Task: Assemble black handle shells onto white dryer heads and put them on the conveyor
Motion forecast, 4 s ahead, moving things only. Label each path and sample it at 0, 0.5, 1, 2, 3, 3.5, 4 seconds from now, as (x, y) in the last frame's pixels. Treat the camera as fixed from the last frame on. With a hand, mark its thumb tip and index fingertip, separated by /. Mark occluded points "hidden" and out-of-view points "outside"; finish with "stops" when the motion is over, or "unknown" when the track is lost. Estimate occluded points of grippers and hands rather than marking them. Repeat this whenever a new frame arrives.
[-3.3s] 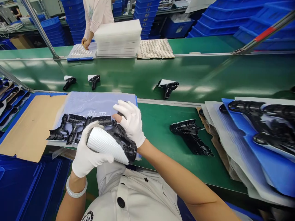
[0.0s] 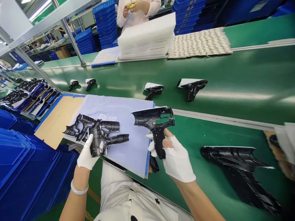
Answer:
black and white dryer half shell: (154, 122) (125, 150) (126, 147) (135, 150) (131, 146) (131, 145) (135, 154)
black and white dryer half shell: (102, 141) (116, 146) (118, 146) (133, 146) (131, 159) (133, 158) (137, 167)
left hand: (92, 135)/(97, 136) (106, 135)/(116, 134) (112, 140)/(119, 138) (117, 150)/(111, 131) (124, 151)/(114, 133) (128, 164)/(115, 135) (138, 176)/(120, 135)
right hand: (159, 137)/(154, 130) (137, 148)/(126, 142) (130, 150)/(122, 139) (146, 168)/(132, 177) unknown

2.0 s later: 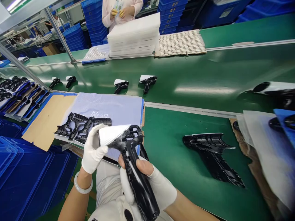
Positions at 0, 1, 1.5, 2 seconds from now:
black and white dryer half shell: (123, 139) (122, 151) (124, 150) (127, 157)
left hand: (108, 144)/(102, 126) (115, 144)/(105, 128) (118, 155)/(106, 130) (128, 166)/(111, 130)

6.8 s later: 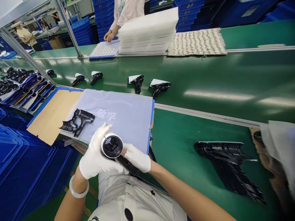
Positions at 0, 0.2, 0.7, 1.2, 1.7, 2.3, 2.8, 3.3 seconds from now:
black and white dryer half shell: (118, 150) (117, 151) (126, 145) (119, 136) (119, 133) (119, 136) (120, 137) (121, 142)
black and white dryer half shell: (109, 151) (108, 151) (121, 140) (118, 144) (118, 143) (119, 147) (120, 149) (120, 155)
left hand: (122, 172)/(108, 127) (124, 163)/(112, 135) (108, 154)/(99, 128) (117, 150)/(99, 127) (89, 135)/(97, 127) (121, 158)/(100, 128) (111, 145)/(104, 128) (123, 156)/(107, 129)
right hand: (113, 147)/(119, 155) (111, 150)/(116, 165) (129, 164)/(123, 170) (116, 175)/(119, 171) (115, 173)/(116, 174) (112, 168)/(121, 168) (113, 145)/(113, 149) (115, 141)/(117, 145)

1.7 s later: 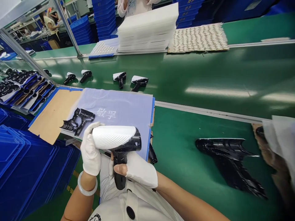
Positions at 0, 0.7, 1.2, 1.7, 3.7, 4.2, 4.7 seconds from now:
black and white dryer half shell: (118, 131) (122, 133) (126, 135) (145, 143) (147, 72) (164, 73) (142, 78)
black and white dryer half shell: (117, 141) (121, 145) (125, 148) (146, 157) (147, 72) (164, 73) (142, 78)
black and white dryer half shell: (70, 125) (70, 125) (70, 125) (70, 125) (70, 125) (71, 126) (63, 132)
left hand: (89, 133)/(97, 125) (120, 154)/(100, 126) (111, 142)/(103, 126) (123, 153)/(106, 127) (87, 124)/(89, 125) (65, 126)/(63, 128) (57, 131)/(59, 131)
right hand: (115, 169)/(116, 171) (112, 165)/(122, 165) (113, 142)/(113, 147) (115, 139)/(117, 143) (149, 87)/(152, 88) (152, 78)/(165, 87) (80, 122)/(84, 124)

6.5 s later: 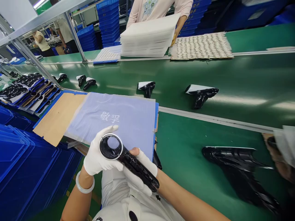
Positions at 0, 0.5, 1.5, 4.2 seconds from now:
black and white dryer half shell: (123, 153) (128, 147) (125, 139) (124, 145)
black and white dryer half shell: (116, 155) (124, 141) (125, 149) (125, 159)
left hand: (126, 171)/(113, 128) (120, 155)/(106, 129) (128, 153)/(104, 128) (131, 165)/(109, 129)
right hand: (125, 148)/(123, 169) (142, 145)/(129, 169) (119, 181)/(126, 178) (121, 142)/(120, 141)

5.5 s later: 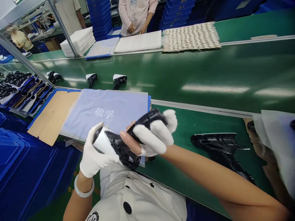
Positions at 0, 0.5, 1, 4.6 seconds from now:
black and white dryer half shell: (121, 145) (118, 138) (175, 74) (136, 81)
black and white dryer half shell: (115, 149) (113, 141) (175, 74) (136, 81)
blue divider board with lettering: (108, 115) (108, 115) (108, 115) (55, 114)
left hand: (121, 158)/(102, 124) (95, 123)/(104, 124) (96, 128)/(93, 121) (69, 123)/(67, 122)
right hand: (117, 125)/(116, 129) (115, 121)/(108, 122) (172, 79)/(178, 83) (146, 140)/(145, 137)

